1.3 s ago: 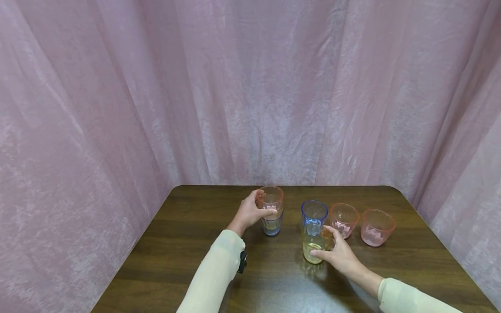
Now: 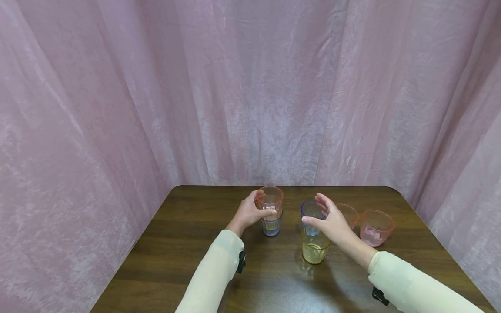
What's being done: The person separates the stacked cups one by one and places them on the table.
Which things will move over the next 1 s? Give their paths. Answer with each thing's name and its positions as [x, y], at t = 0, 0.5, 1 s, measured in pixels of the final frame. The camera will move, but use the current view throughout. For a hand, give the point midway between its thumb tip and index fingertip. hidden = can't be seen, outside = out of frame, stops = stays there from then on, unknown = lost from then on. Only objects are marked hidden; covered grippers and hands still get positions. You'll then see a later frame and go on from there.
left hand: [267, 200] [268, 202] [269, 213]
right hand: [308, 205] [280, 196] [273, 197]

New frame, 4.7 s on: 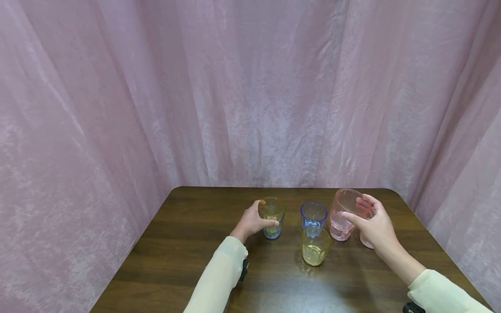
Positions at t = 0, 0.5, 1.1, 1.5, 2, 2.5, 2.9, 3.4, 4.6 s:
pink translucent cup: [348, 210] [354, 234] [350, 250] stops
right hand: [350, 202] [356, 226] [350, 241] [349, 244] [350, 244] [355, 239] [341, 219] [289, 200] [270, 207]

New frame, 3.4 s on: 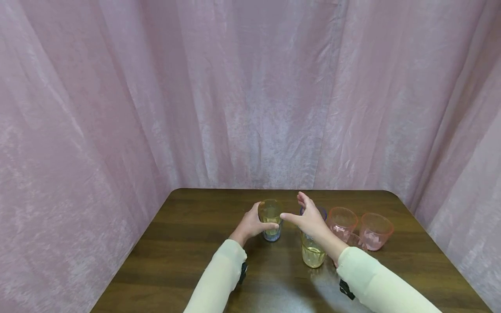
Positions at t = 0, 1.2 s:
right hand: [289, 202] [270, 209]

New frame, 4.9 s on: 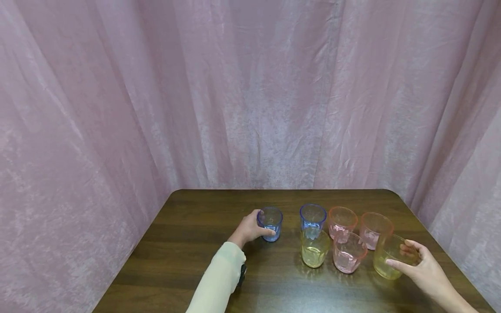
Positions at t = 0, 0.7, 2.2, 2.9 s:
blue translucent cup: [270, 224] [271, 225] [273, 224] [276, 237]
left hand: [266, 221] [266, 220] [269, 221] [272, 232]

